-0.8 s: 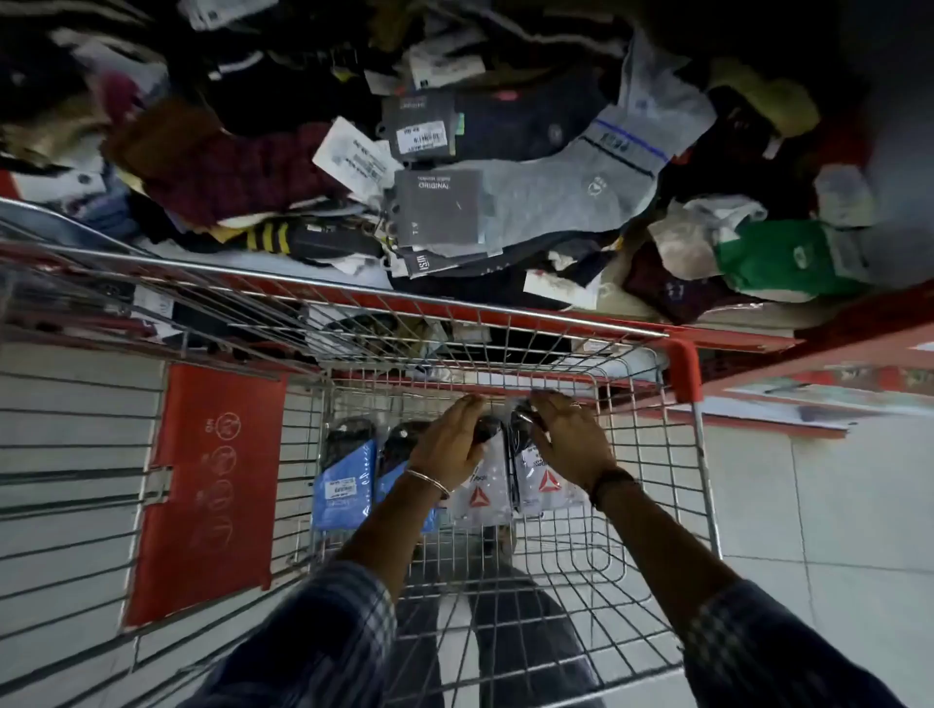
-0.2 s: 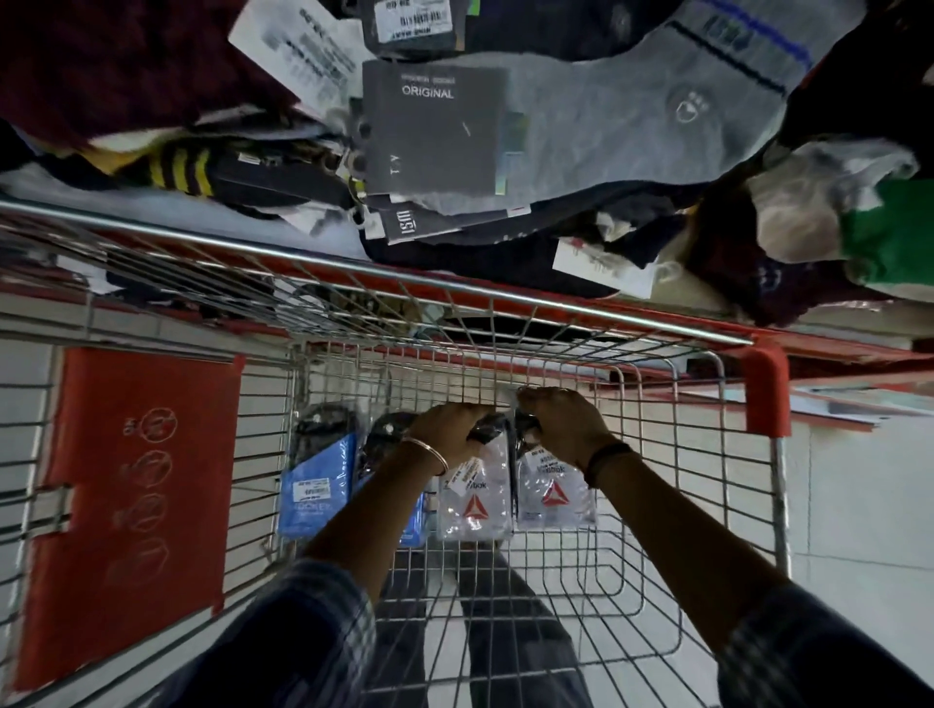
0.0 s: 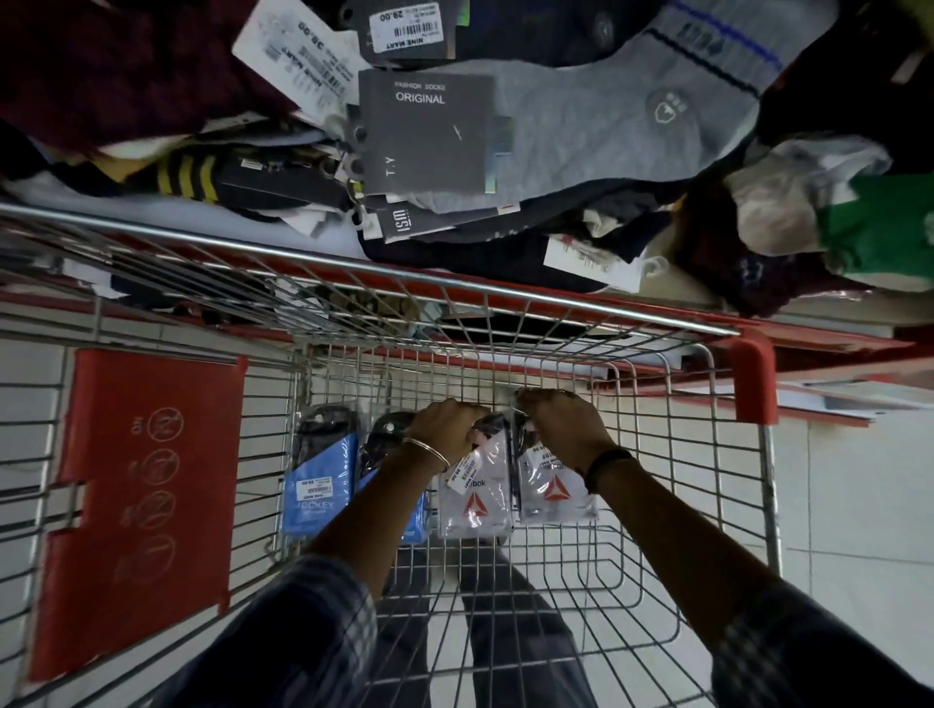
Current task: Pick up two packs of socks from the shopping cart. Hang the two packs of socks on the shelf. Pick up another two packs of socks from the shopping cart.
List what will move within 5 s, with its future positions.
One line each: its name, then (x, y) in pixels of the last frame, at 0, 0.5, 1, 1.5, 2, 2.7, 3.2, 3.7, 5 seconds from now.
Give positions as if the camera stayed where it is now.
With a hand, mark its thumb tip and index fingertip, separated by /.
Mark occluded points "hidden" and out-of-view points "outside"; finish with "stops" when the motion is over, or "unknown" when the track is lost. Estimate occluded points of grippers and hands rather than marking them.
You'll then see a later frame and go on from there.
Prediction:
grey Reebok sock pack: (474, 479) (465, 461) (494, 325) hidden hidden hidden hidden hidden hidden
grey Reebok sock pack: (552, 470) (575, 453) outside hidden hidden hidden hidden hidden hidden
left hand: (477, 425)/(487, 410) (439, 487)/(480, 422) (405, 309)/(549, 117) unknown
right hand: (538, 413)/(513, 394) (637, 453)/(571, 381) unknown

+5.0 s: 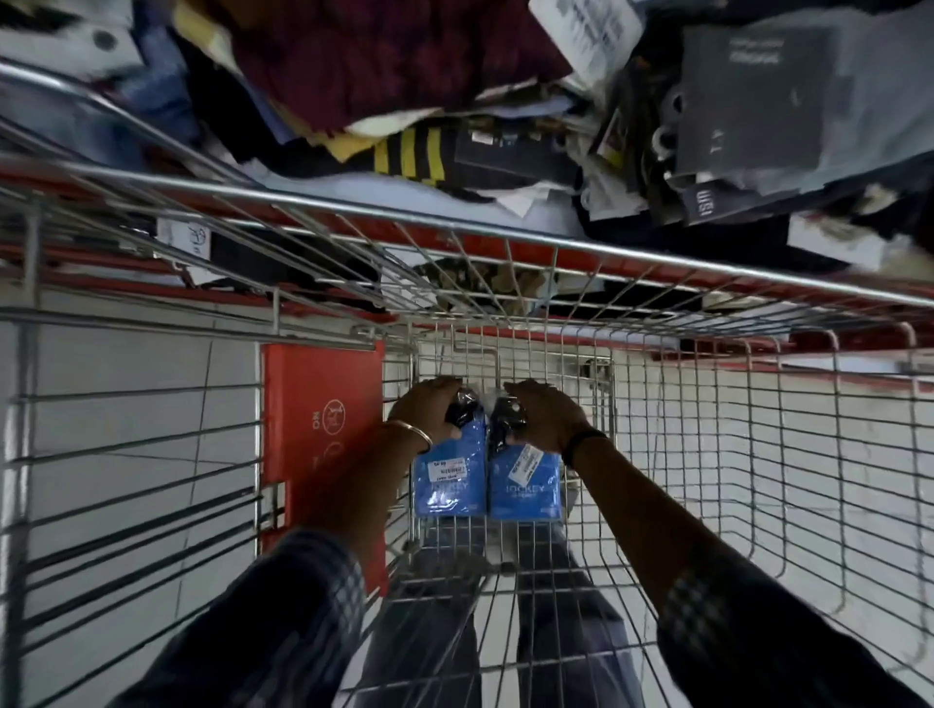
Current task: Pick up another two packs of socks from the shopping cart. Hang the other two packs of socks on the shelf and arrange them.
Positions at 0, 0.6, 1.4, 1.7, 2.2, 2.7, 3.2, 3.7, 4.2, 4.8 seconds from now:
blue Jockey sock pack: (450, 460) (452, 466) (495, 457) hidden hidden hidden hidden hidden hidden hidden
blue Jockey sock pack: (524, 464) (528, 475) (814, 525) hidden hidden hidden hidden hidden hidden hidden
left hand: (457, 435)/(460, 380) (458, 413)/(464, 387) (437, 388)/(506, 305) unknown
right hand: (510, 439)/(505, 381) (523, 414)/(516, 404) outside/(832, 306) unknown

